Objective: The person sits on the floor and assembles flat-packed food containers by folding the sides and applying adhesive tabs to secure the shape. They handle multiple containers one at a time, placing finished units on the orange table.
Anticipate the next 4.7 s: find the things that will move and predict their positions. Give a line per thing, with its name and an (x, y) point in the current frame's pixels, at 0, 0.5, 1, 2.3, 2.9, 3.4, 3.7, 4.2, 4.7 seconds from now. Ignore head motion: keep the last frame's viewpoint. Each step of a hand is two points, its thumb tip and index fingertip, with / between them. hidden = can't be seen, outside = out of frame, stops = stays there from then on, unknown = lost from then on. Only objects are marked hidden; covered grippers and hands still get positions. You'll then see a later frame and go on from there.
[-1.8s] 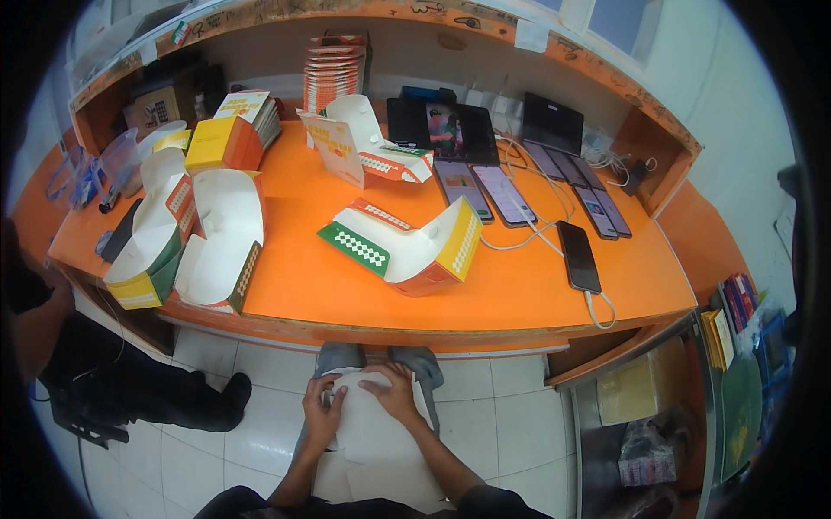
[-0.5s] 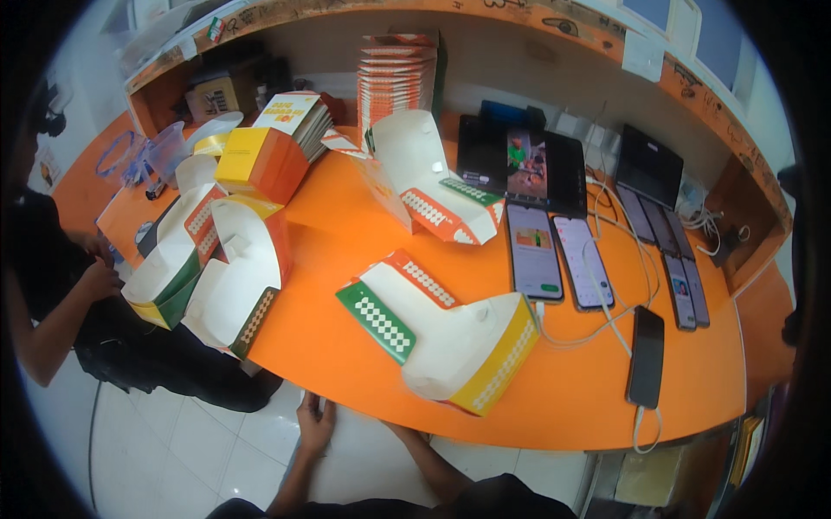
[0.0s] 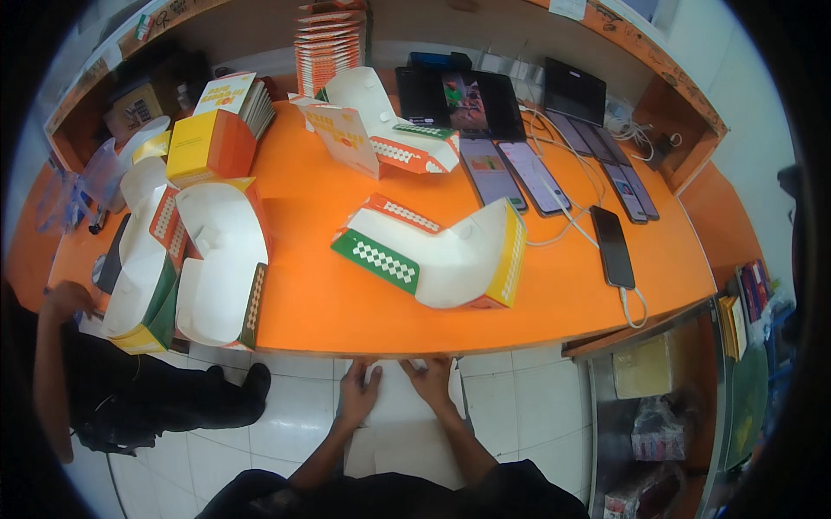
white paper food box with green, yellow and orange outside: (400, 422) (424, 418) (409, 424) (412, 427) (413, 421) (414, 432) stops
left hand: (377, 369)/(373, 359) (413, 378)/(407, 361) (399, 380)/(392, 368) (398, 384)/(399, 375) (399, 377)/(396, 374) (408, 384)/(403, 384) (402, 385)/(399, 383) (405, 388)/(403, 384) (411, 388)/(407, 378)
right hand: (400, 361)/(410, 350) (421, 375)/(428, 351) (404, 374)/(410, 356) (407, 382)/(417, 373) (420, 369)/(427, 364) (416, 385)/(416, 381) stops

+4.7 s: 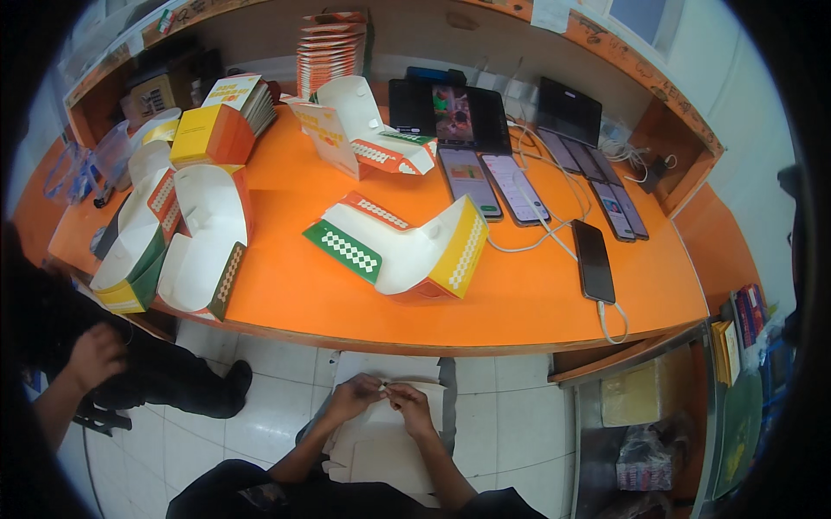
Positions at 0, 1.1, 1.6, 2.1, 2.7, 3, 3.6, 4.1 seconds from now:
right hand: (389, 393)/(386, 388) (430, 384)/(444, 371) (407, 392)/(413, 397) (399, 390)/(399, 391) (394, 393)/(393, 395) (394, 392)/(390, 394) (398, 390)/(392, 390) (408, 389)/(402, 389)

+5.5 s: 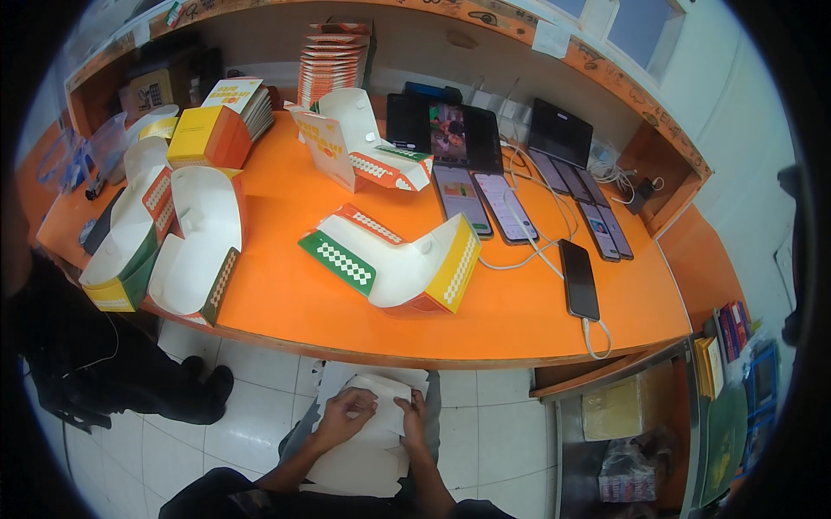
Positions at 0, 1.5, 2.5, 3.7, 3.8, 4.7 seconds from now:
white paper food box with green, yellow and orange outside: (369, 439) (384, 419) (388, 416) (377, 411) stops
left hand: (373, 406)/(371, 398) (365, 393)/(370, 392) (361, 400)/(360, 394) (355, 391)/(351, 390) (353, 389)/(349, 390) (358, 405)/(359, 392)
right hand: (395, 400)/(402, 390) (367, 393)/(382, 386) (380, 412)/(388, 403) (359, 429)/(362, 408) (358, 437)/(360, 414) (363, 450)/(360, 417)

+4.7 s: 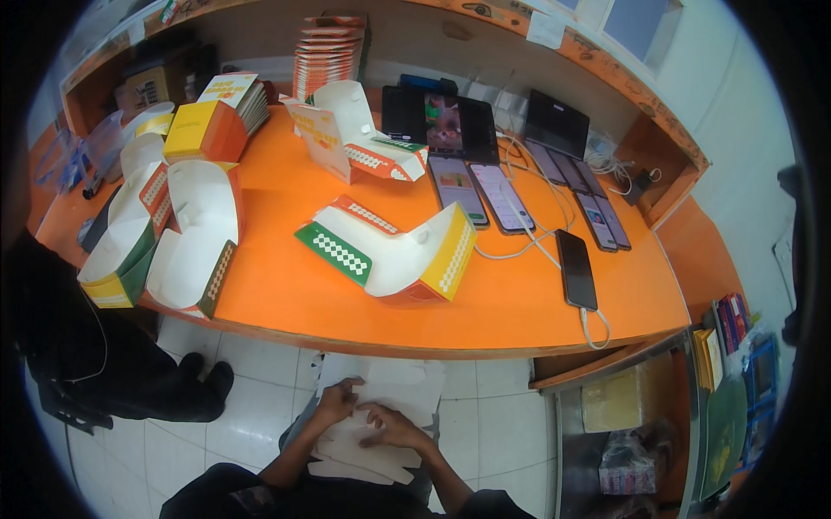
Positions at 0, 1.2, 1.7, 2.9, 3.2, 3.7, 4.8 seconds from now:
white paper food box with green, yellow and orange outside: (379, 405) (392, 401) (393, 400) (404, 403) (393, 400) (391, 396) (385, 389)
left hand: (357, 398)/(358, 385) (361, 409)/(354, 411) (362, 408)/(360, 405) (356, 396)/(353, 394) (352, 388)/(351, 387) (370, 399)/(362, 381) (383, 408)/(377, 400)
right hand: (362, 443)/(359, 409) (368, 414)/(362, 410) (369, 407)/(363, 405) (373, 403)/(366, 394) (364, 422)/(368, 400) (378, 420)/(374, 408) (400, 402)/(398, 400)

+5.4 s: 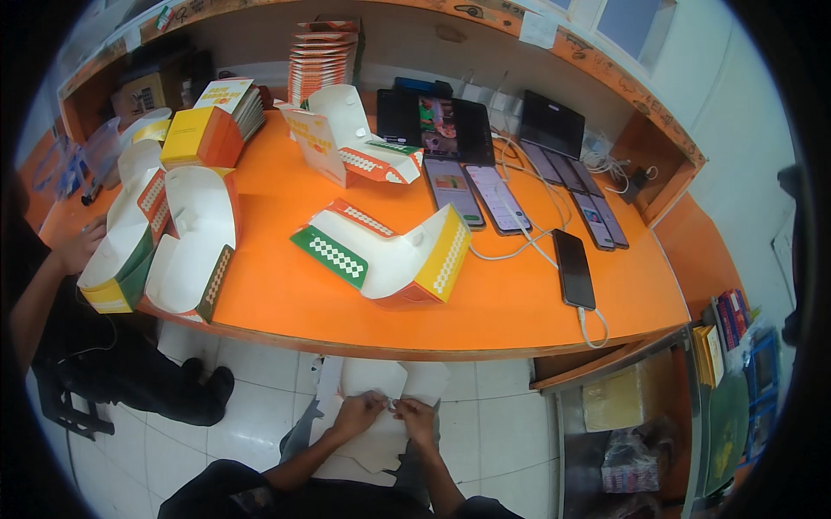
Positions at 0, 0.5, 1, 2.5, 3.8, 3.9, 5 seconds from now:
white paper food box with green, yellow and orange outside: (388, 389) (388, 388) (387, 388) (382, 392) (357, 398) (356, 400) (346, 397)
left hand: (384, 406)/(381, 403) (384, 406)/(383, 400) (386, 407)/(382, 403) (381, 412)/(380, 409) (372, 399)/(369, 385) (373, 403)/(370, 385) (371, 402)/(367, 393)
right hand: (395, 401)/(393, 402) (391, 403)/(394, 403) (389, 404)/(393, 406) (378, 411)/(384, 401) (380, 392)/(381, 382) (377, 387)/(380, 376) (371, 394)/(374, 392)

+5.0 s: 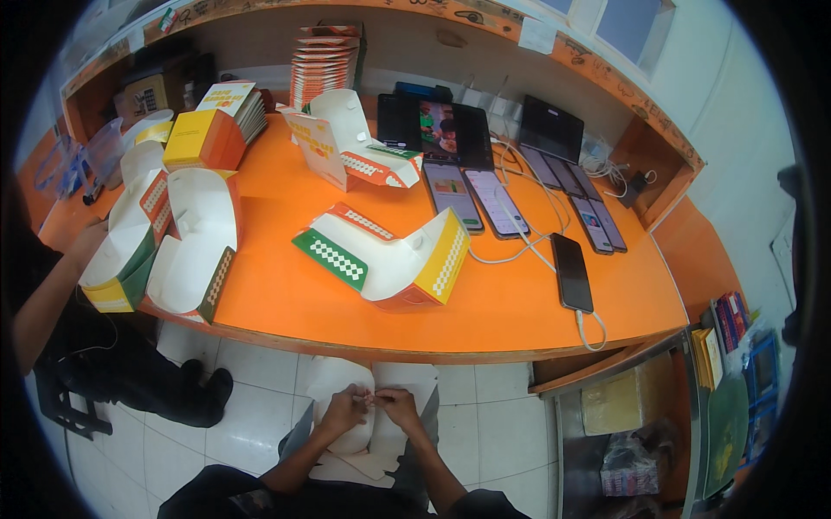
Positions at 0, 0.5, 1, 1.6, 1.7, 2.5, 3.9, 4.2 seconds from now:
white paper food box with green, yellow and orange outside: (345, 400) (341, 400) (349, 397) (354, 402) (357, 401) (360, 404) stops
left hand: (370, 404)/(366, 396) (367, 400)/(362, 388) (387, 427)/(376, 392) (371, 430)/(372, 421) (367, 423)/(370, 413) (343, 378)/(338, 366) (357, 379)/(346, 383) (354, 379)/(344, 377)
right hand: (370, 397)/(373, 394) (363, 409)/(363, 394) (379, 412)/(377, 403) (386, 404)/(387, 397) (386, 402)/(387, 395) (385, 407)/(388, 398) (340, 404)/(355, 386) (359, 393)/(364, 386)

